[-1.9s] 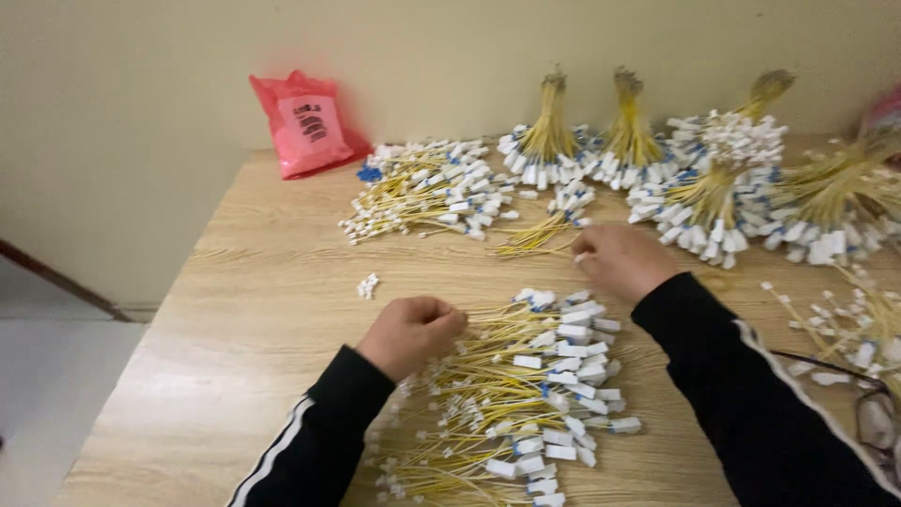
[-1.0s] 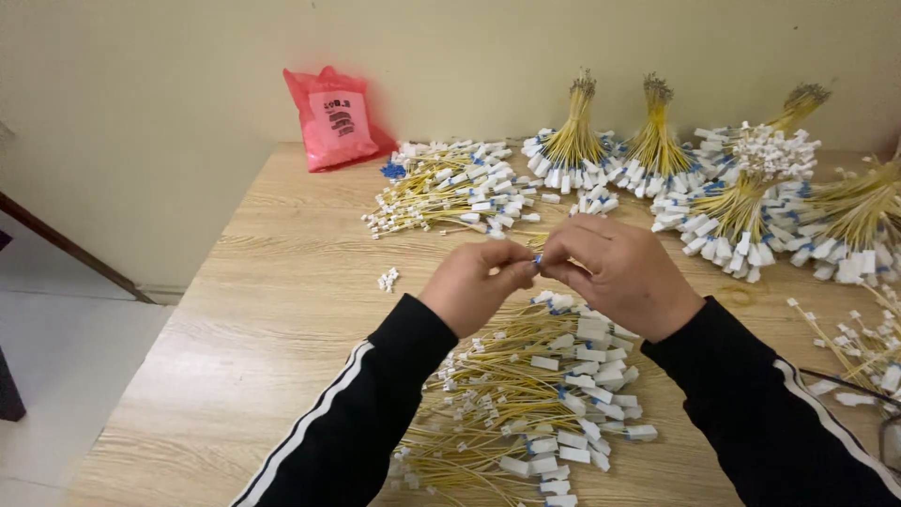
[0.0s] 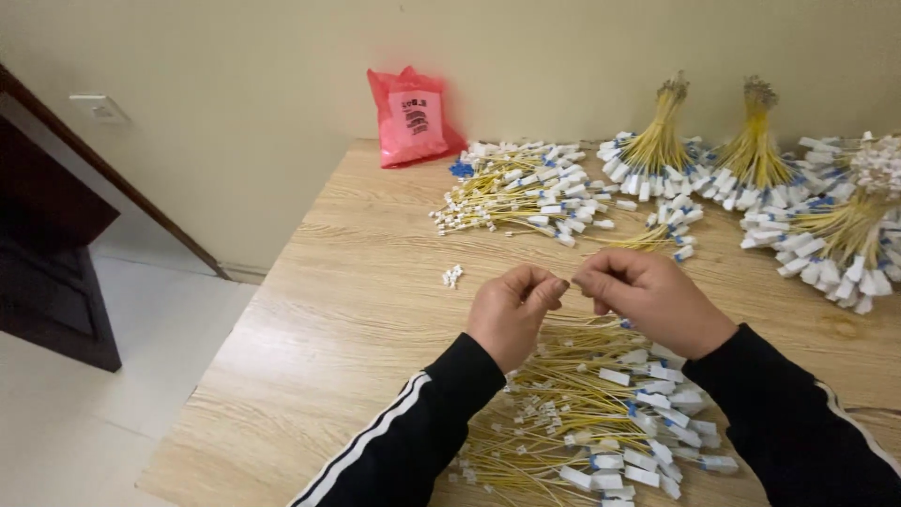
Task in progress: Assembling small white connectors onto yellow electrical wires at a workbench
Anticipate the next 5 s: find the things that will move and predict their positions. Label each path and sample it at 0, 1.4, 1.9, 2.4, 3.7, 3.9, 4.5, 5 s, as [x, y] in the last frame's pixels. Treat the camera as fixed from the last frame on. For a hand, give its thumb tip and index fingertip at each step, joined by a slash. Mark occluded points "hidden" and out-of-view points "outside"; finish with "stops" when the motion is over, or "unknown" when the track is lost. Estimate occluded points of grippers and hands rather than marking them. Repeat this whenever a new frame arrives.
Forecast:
yellow wire with white and blue terminal: [624, 270] [618, 280] [613, 281] [615, 283] [635, 276] [637, 275] [636, 277] [482, 241]
small white connector: hidden [536, 265] [561, 275] [565, 280] [565, 286] [568, 286] [562, 288] hidden
left hand: [561, 283]/[561, 289] [528, 261]/[524, 251] [549, 269]/[555, 276] [552, 271]/[558, 281] [556, 277]/[562, 286] [556, 277]/[567, 282] [552, 280]/[559, 282] [450, 230]/[449, 231]
right hand: [579, 274]/[573, 284] [584, 280]/[581, 282] [584, 284]/[584, 282] [584, 281]/[586, 285] [582, 288]/[585, 292] [583, 283]/[586, 290] [582, 288]/[590, 295] [643, 238]/[638, 226]

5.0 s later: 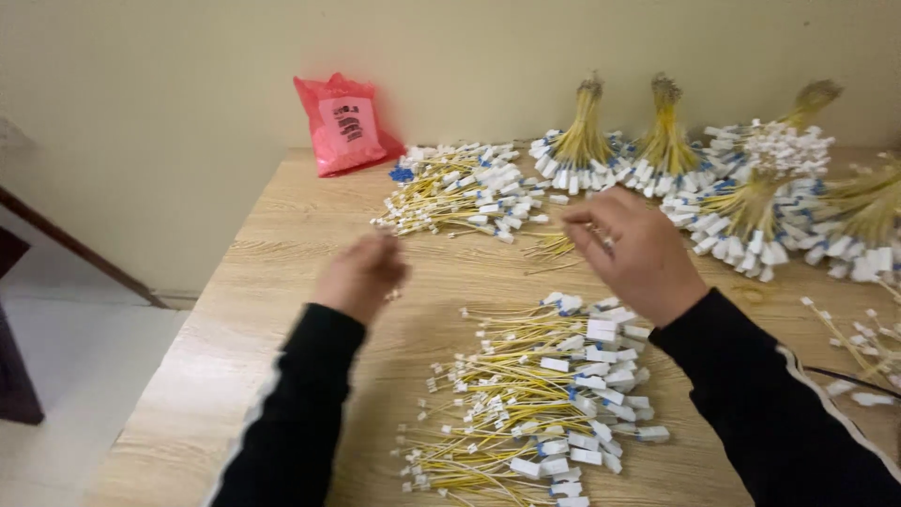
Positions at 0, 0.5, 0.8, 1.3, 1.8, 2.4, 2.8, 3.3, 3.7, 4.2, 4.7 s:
yellow wire with white and blue terminal: [424, 245] [339, 231] [350, 235] stops
yellow wire with white and blue terminal: hidden hidden hidden [536, 285] [542, 286] [526, 287] [523, 295] [549, 277] [549, 276] [558, 276] [547, 286]
left hand: [390, 237]/[389, 238] [302, 250]/[301, 253] [325, 260]/[306, 256] [535, 288]/[528, 257] [497, 298]/[500, 299] [496, 291]/[494, 293] [495, 303]/[492, 309] [356, 294]/[347, 280] [363, 291]/[358, 277] [376, 275]/[372, 269] [491, 287]/[498, 280]
right hand: [568, 231]/[563, 219] [610, 258]/[598, 246] [614, 259]/[613, 256] [544, 283]/[540, 284] [548, 280]/[542, 279] [502, 291]/[500, 298] [502, 302]/[500, 310] [516, 279]/[515, 283] [515, 281]/[513, 280] [525, 282]/[521, 279] [515, 290]/[517, 290]

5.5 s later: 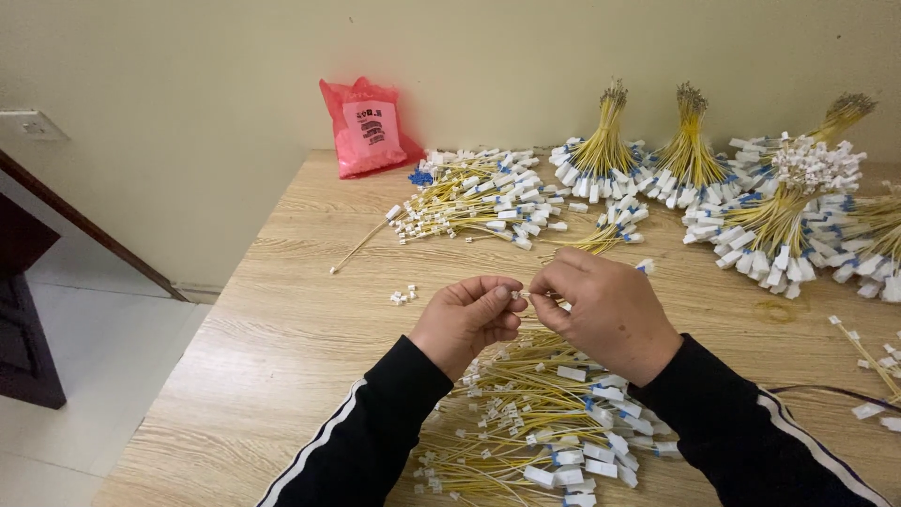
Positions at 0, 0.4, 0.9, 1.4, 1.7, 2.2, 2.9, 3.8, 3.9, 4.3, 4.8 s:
yellow wire with white and blue terminal: [577, 286] [577, 288] [574, 298] [580, 281] [579, 281] [582, 281] [587, 278] [574, 322] [562, 316] [550, 318] hidden
left hand: [507, 289]/[517, 286] [511, 295]/[519, 291] [506, 284]/[516, 281] [510, 287]/[519, 284] [509, 287]/[518, 284] [510, 288]/[521, 283] [514, 289]/[522, 283] [518, 301]/[522, 294] [515, 309]/[517, 305] [502, 327]/[507, 328] [534, 284]/[532, 261]
right hand: [540, 291]/[547, 301] [534, 295]/[540, 305] [533, 301]/[531, 297] [544, 288]/[546, 298] [546, 289]/[549, 299] [550, 289]/[551, 297] [555, 286]/[556, 297] [564, 301]/[563, 298] [596, 269]/[592, 263] [635, 246]/[624, 232] [640, 251]/[636, 237]

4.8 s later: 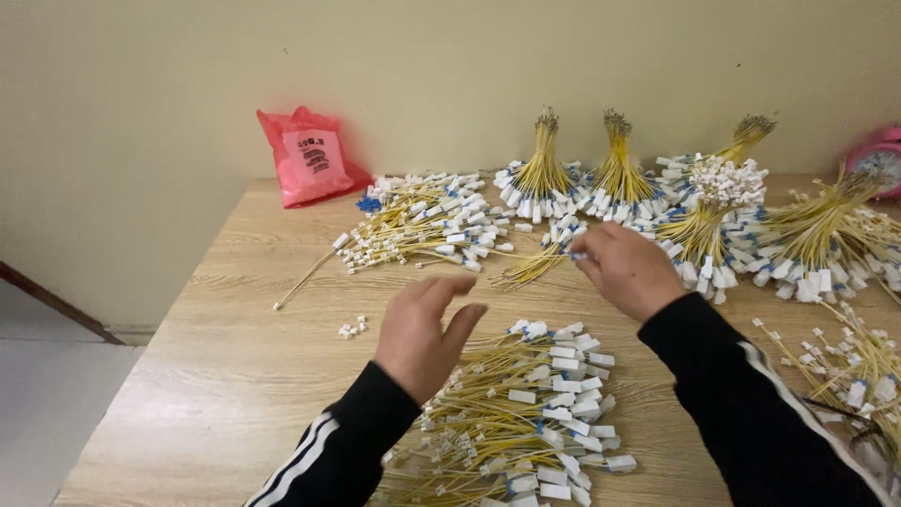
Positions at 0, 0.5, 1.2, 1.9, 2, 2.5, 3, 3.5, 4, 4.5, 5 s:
yellow wire with white and blue terminal: [546, 268] [508, 290] [497, 302] [509, 299] [505, 302] [494, 316] [500, 313] stops
left hand: [480, 308]/[477, 284] [483, 306]/[486, 302] [463, 314]/[460, 309] [362, 314]/[355, 309] [362, 313]/[358, 308] [385, 303]/[385, 295] [441, 317]/[448, 304] [446, 315]/[454, 304] stops
right hand: [582, 265]/[578, 253] [527, 289]/[531, 281] [470, 312]/[463, 315] [475, 310]/[469, 305] [471, 314]/[468, 308] [462, 326]/[460, 323] [466, 321]/[464, 318] [474, 315]/[476, 321] [475, 314]/[477, 325] [476, 314]/[476, 320] [474, 316]/[479, 327]

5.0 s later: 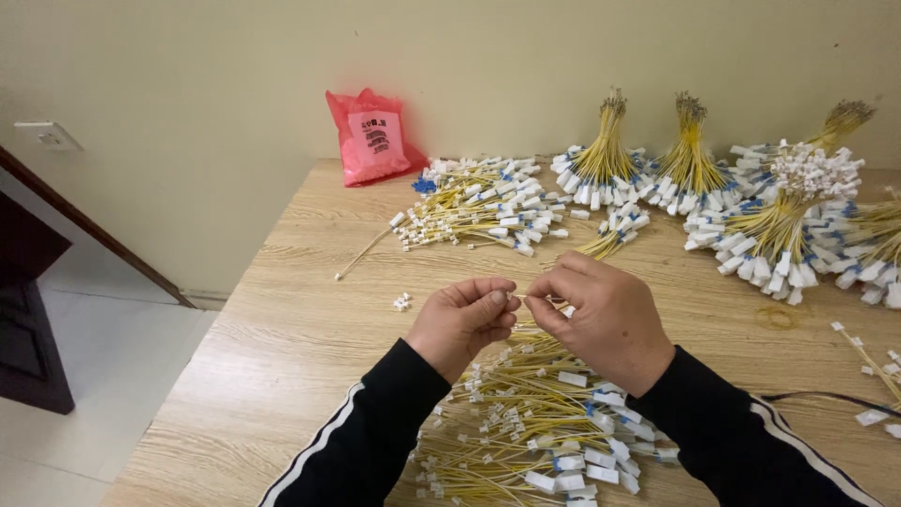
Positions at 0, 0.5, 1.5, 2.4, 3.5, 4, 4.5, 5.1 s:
yellow wire with white and blue terminal: [560, 300] [559, 302] [559, 303] [562, 297] [577, 288] [579, 284] [566, 297] [565, 304]

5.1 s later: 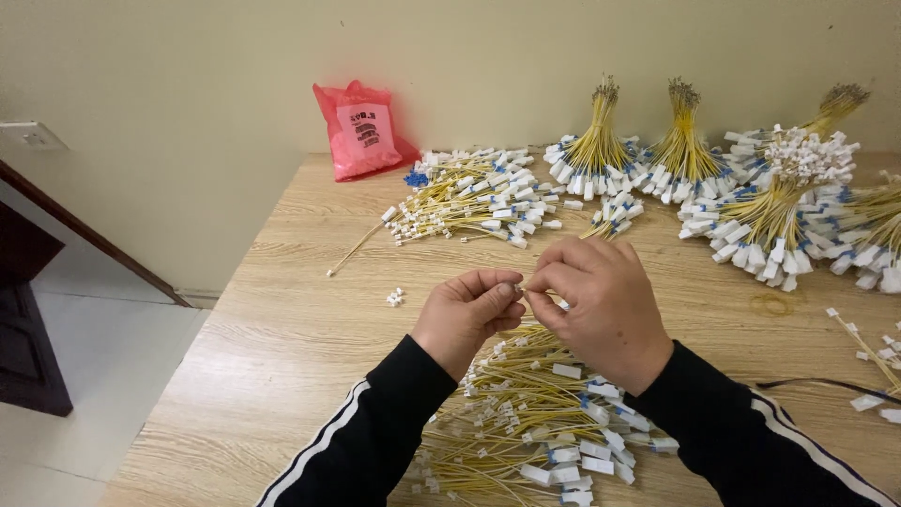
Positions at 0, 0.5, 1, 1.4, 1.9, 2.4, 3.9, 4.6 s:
yellow wire with white and blue terminal: [558, 296] [557, 295] [563, 316] [539, 318] [532, 312] hidden hidden hidden
yellow wire with white and blue terminal: hidden hidden hidden hidden [592, 251] [596, 253] [566, 285] [567, 285]
small white connector: [518, 289] [520, 288] [518, 305] [500, 308] [477, 312] hidden hidden hidden
left hand: [510, 289]/[516, 279] [511, 290]/[518, 280] [517, 311]/[518, 299] [488, 337]/[496, 339] [571, 368]/[571, 332] [562, 322]/[556, 285] [510, 292]/[509, 289] [402, 289]/[398, 286]
right hand: [536, 286]/[539, 297] [533, 290]/[533, 293] [540, 309]/[539, 306] [636, 233]/[624, 220] [629, 248]/[618, 234] [624, 256]/[619, 248] [536, 289]/[531, 294] [537, 291]/[534, 293]

